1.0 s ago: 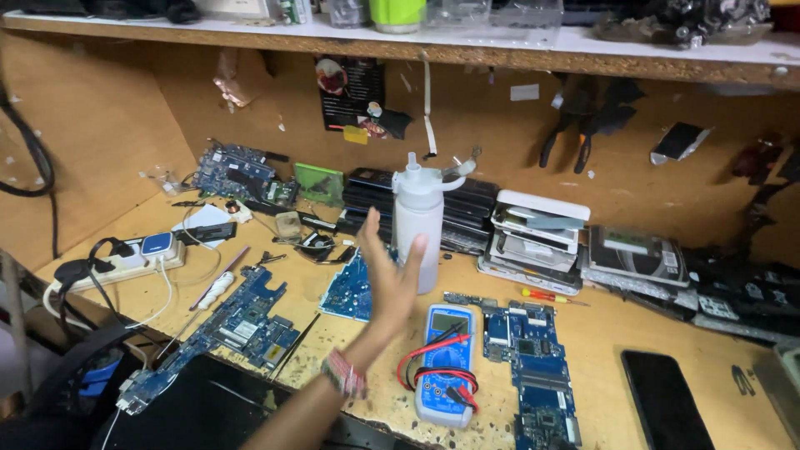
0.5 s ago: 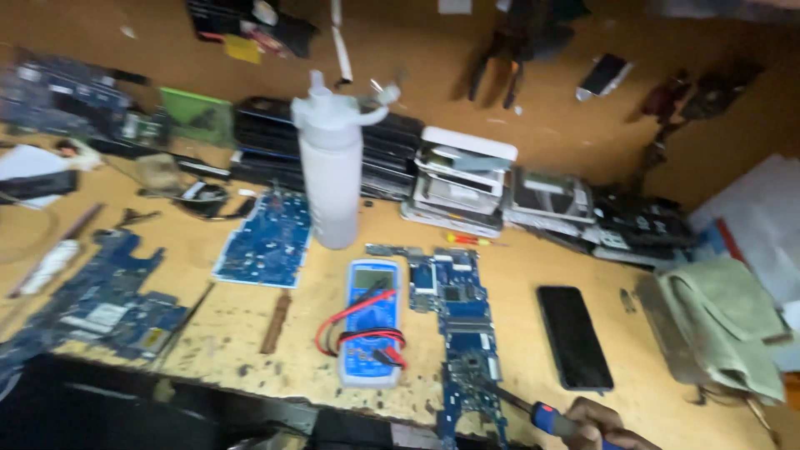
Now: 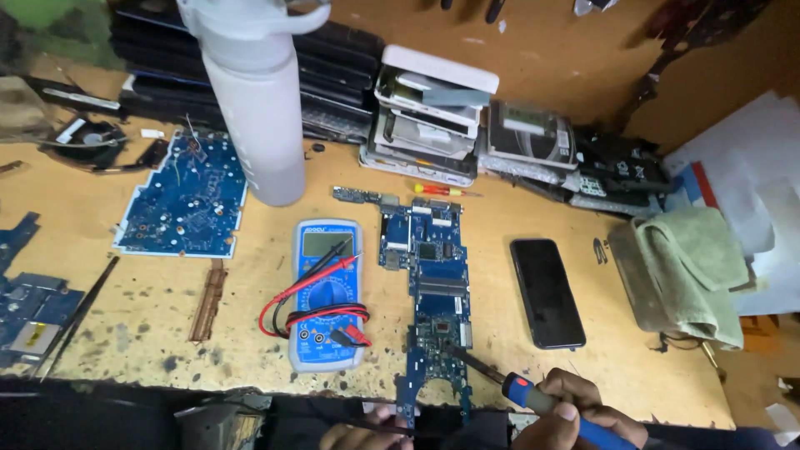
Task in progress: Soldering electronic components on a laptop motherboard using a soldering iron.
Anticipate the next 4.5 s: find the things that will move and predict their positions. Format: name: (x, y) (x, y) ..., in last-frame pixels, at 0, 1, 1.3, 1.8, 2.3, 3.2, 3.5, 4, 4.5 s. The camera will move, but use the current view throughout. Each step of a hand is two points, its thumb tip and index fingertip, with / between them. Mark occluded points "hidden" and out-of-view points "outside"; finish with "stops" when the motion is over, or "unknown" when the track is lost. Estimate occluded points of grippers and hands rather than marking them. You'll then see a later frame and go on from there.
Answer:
blue and grey soldering iron: (522, 392) (517, 396) (523, 389) (529, 376) (512, 396) (530, 370) (530, 369) (524, 376) (524, 388)
left hand: (402, 428)/(401, 427) (432, 433)/(406, 390) (426, 428)/(407, 388) (424, 430)/(409, 391) (424, 424)/(407, 397) (423, 428)/(405, 394) (424, 429)/(405, 393) (425, 436)/(405, 388) (423, 429)/(402, 388)
right hand: (572, 390)/(581, 412) (567, 403)/(580, 430) (572, 395)/(592, 414) (581, 382)/(596, 389) (548, 397)/(533, 406) (581, 373)/(591, 380) (581, 370)/(591, 375) (577, 382)/(594, 390) (574, 406)/(602, 407)

